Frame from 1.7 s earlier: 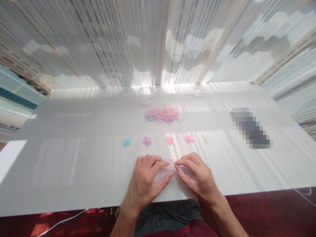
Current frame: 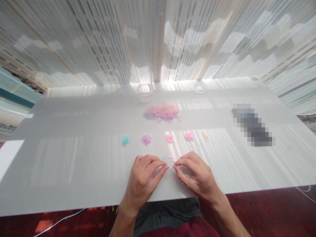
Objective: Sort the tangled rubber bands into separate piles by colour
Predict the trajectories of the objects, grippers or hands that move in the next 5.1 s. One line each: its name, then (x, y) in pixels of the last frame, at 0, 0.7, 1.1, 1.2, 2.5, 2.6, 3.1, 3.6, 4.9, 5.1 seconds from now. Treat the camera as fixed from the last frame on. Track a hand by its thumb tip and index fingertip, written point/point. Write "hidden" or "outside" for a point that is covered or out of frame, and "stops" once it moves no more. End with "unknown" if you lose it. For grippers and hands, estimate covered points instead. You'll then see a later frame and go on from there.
pink rubber band: hidden hidden hidden hidden hidden hidden hidden (172, 166) (192, 136) (192, 137)
right hand: (178, 166)/(175, 167) (176, 168)/(172, 164) (177, 167)/(173, 169) (178, 167)/(174, 169) (175, 172)/(173, 166) (174, 172)/(173, 167) (174, 170)/(173, 165) (176, 169)/(173, 166) (194, 135)/(194, 138) (195, 137)/(194, 139)

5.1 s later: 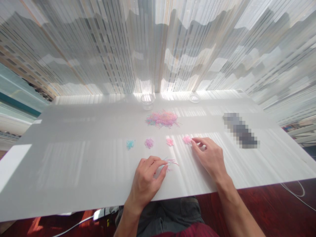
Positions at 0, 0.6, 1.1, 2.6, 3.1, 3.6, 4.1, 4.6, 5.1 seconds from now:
left hand: (164, 165)/(167, 164) (161, 163)/(166, 162) (158, 167)/(161, 164) (169, 163)/(172, 163) (169, 164)/(171, 163) (169, 164)/(171, 164) stops
right hand: (193, 140)/(192, 142) (177, 160)/(174, 162) (177, 161)/(174, 165) stops

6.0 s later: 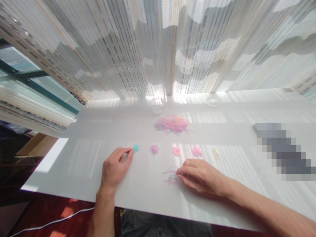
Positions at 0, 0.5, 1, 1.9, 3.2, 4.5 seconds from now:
left hand: (131, 152)/(132, 151) (129, 152)/(130, 152) (127, 150)/(128, 150) (135, 157)/(138, 155) (166, 179)/(168, 182) (171, 173)/(174, 173)
right hand: (183, 175)/(178, 177) (183, 174)/(178, 178) (183, 175)/(178, 178) (183, 174)/(177, 177) (176, 181)/(174, 181) (181, 174)/(178, 177)

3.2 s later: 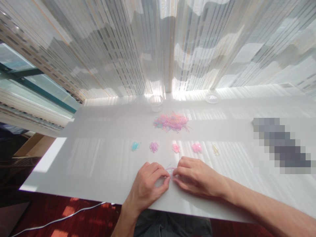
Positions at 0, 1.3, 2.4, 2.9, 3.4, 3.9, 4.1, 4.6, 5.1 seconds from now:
left hand: (166, 176)/(168, 179) (171, 170)/(173, 170) (169, 171)/(171, 173) (173, 173)/(173, 167) (171, 173)/(175, 171) stops
right hand: (176, 178)/(174, 178) (181, 171)/(177, 173) stops

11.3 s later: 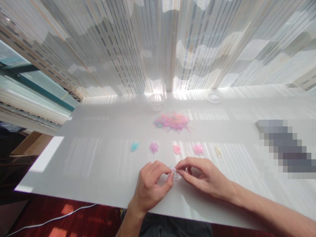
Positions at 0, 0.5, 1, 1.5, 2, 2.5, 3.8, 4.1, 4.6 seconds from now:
teal rubber band: hidden hidden hidden hidden hidden (173, 175) (132, 146) hidden hidden
left hand: (170, 172)/(172, 176) (171, 173)/(174, 172) (169, 173)/(173, 174) (169, 173)/(174, 174) (169, 171)/(173, 173) (169, 175)/(171, 177) (128, 149)/(130, 147) (126, 150)/(127, 147) (168, 181)/(169, 178)
right hand: (180, 171)/(175, 172) (179, 171)/(175, 173) (179, 173)/(175, 175) (179, 174)/(175, 175) (181, 171)/(175, 173) (182, 171)/(177, 174) (182, 172)/(175, 173) (182, 169)/(176, 171) (182, 178)/(179, 177)

